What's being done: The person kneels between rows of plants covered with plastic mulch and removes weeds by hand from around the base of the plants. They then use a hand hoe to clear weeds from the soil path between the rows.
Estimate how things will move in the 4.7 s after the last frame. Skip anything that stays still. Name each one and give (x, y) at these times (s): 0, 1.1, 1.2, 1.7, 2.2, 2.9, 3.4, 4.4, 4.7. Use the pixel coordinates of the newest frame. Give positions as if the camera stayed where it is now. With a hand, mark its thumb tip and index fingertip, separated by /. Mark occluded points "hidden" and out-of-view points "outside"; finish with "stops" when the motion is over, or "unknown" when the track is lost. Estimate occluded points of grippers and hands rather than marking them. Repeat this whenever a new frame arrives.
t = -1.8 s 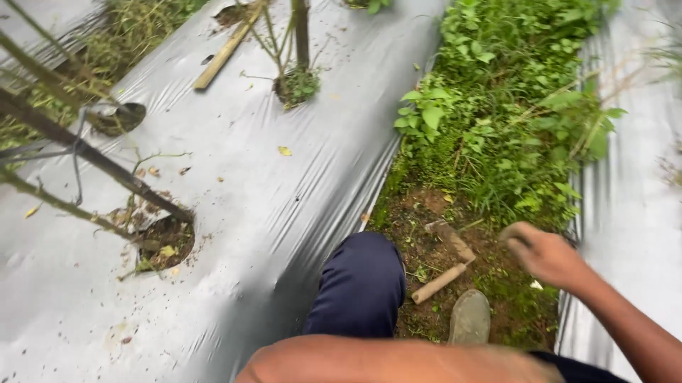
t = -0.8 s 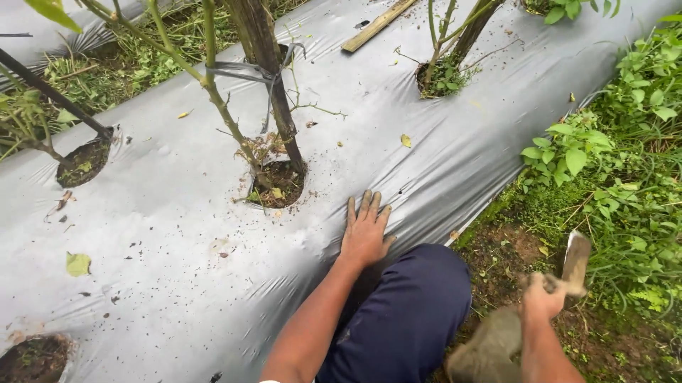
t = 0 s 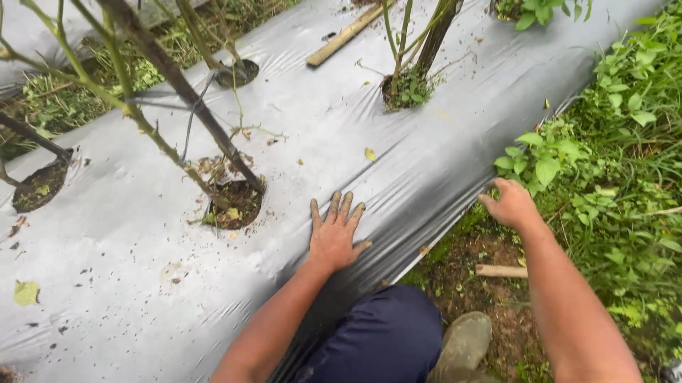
small bunch of leafy green weeds: (411, 89) (411, 89) (413, 91) (410, 93) (403, 88) (408, 93) (417, 95) (389, 120) (375, 109)
left hand: (370, 241)/(362, 201) (381, 139)/(354, 119) stops
right hand: (480, 196)/(490, 186) (408, 108)/(433, 96) (408, 108)/(429, 95) (406, 108)/(409, 104) (396, 105)/(406, 77) (410, 97)/(415, 95) (404, 104)/(416, 103) (386, 121)/(388, 112) (384, 114)/(380, 103)

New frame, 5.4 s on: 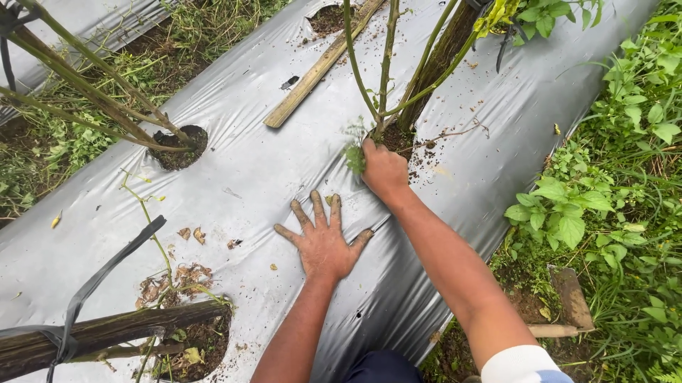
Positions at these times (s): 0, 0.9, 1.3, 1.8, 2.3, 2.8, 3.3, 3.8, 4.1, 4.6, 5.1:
small bunch of leafy green weeds: (355, 155) (394, 166) (405, 154) (395, 143) (381, 149) (392, 148) (417, 164) (487, 288) (549, 340) outside hidden
left hand: (371, 229)/(335, 198) (370, 229)/(334, 198) (366, 231)/(332, 198) (366, 232)/(332, 199) (368, 234)/(333, 203) (369, 238)/(334, 203) (370, 238)/(336, 203) (377, 242)/(350, 208) (439, 323)/(428, 285) outside outside
right hand: (364, 164)/(367, 149) (382, 166)/(391, 164) (393, 148)/(398, 146) (398, 158)/(400, 143) (396, 164)/(391, 149) (385, 157)/(395, 160) (394, 164)/(405, 163) (482, 307)/(485, 289) (528, 365)/(530, 346) outside outside

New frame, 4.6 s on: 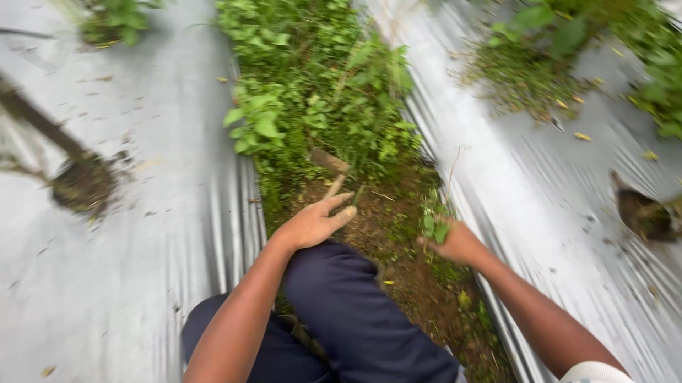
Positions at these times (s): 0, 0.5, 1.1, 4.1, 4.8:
left hand: (364, 207)/(352, 195) (373, 273)/(366, 243) (397, 299)/(392, 261) unknown
right hand: (419, 237)/(423, 226) outside (460, 243)/(457, 240) (517, 111)/(530, 101) (519, 110)/(531, 103)

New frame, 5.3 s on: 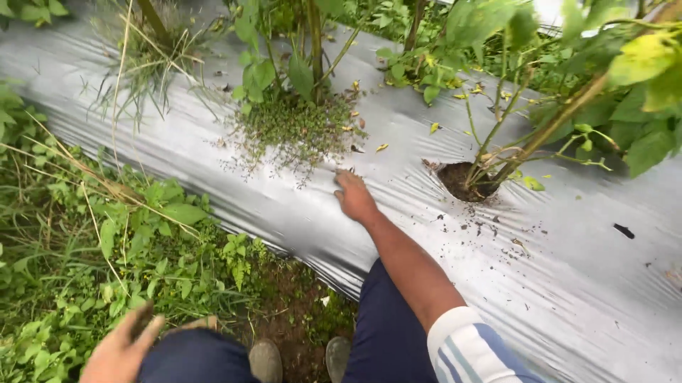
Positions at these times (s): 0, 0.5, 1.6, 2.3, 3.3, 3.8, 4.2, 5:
bushy clump of tiny-leaved weeds: (296, 130) (296, 130) (289, 127) stops
left hand: (167, 319)/(155, 303) (299, 207)/(289, 176) (305, 202)/(293, 166) (304, 204)/(291, 166) (304, 205)/(291, 165) (307, 200)/(295, 168) (297, 197)/(271, 159) (296, 198)/(270, 160)
right hand: (336, 192)/(335, 181) (330, 179)/(344, 153) (311, 159)/(318, 160) (316, 149)/(332, 134) (306, 139)/(312, 135) (298, 169)/(307, 164) (306, 144)/(302, 119) (294, 136)/(297, 124)

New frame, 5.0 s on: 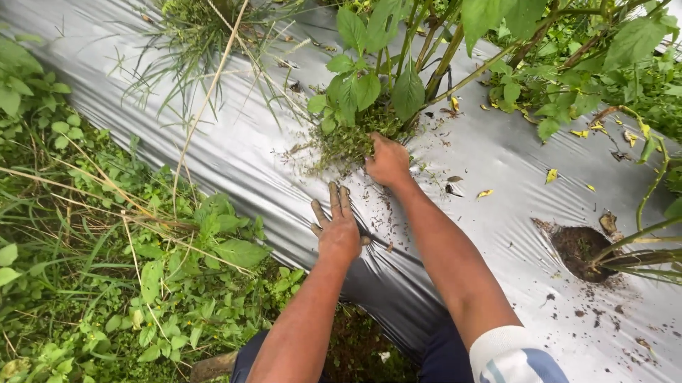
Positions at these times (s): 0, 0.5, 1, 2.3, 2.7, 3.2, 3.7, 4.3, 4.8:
bushy clump of tiny-leaved weeds: (355, 143) (361, 160) (324, 125) (345, 118) (342, 162) (368, 133) (361, 126) (366, 126) (350, 177)
right hand: (367, 154)/(370, 138) (369, 201)/(374, 186) (329, 143)/(339, 105) (350, 150)/(355, 120) (356, 190)/(357, 158) (381, 157)/(398, 125) (377, 148)/(387, 148) (385, 150)/(389, 151) (372, 192)/(369, 175)

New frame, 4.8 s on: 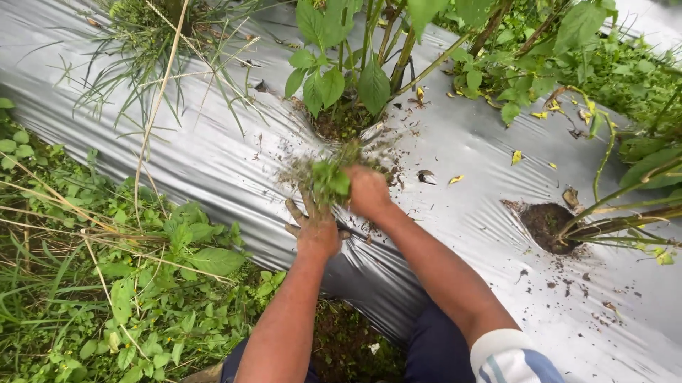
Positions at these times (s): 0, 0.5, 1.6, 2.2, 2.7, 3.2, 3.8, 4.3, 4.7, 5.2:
bushy clump of tiny-leaved weeds: (325, 177) (327, 124) (329, 125) (333, 125) (344, 147) (425, 178) (442, 188) (449, 190) (452, 170) (534, 159)
left hand: (347, 238)/(324, 194) (349, 240)/(315, 189) (348, 240)/(313, 190) (347, 240)/(313, 189) (345, 238)/(314, 188) (362, 260)/(340, 211) (392, 294)/(369, 243) (393, 293)/(373, 247) (396, 293)/(380, 249) (396, 296)/(380, 251)
right hand: (349, 190)/(344, 173) (338, 135)/(359, 143) (352, 143)/(357, 142) (355, 141)/(360, 138) (339, 168)/(368, 164) (423, 168)/(442, 184) (438, 184)/(468, 177) (489, 186)/(520, 175) (419, 204)/(449, 168) (513, 197)/(539, 172)

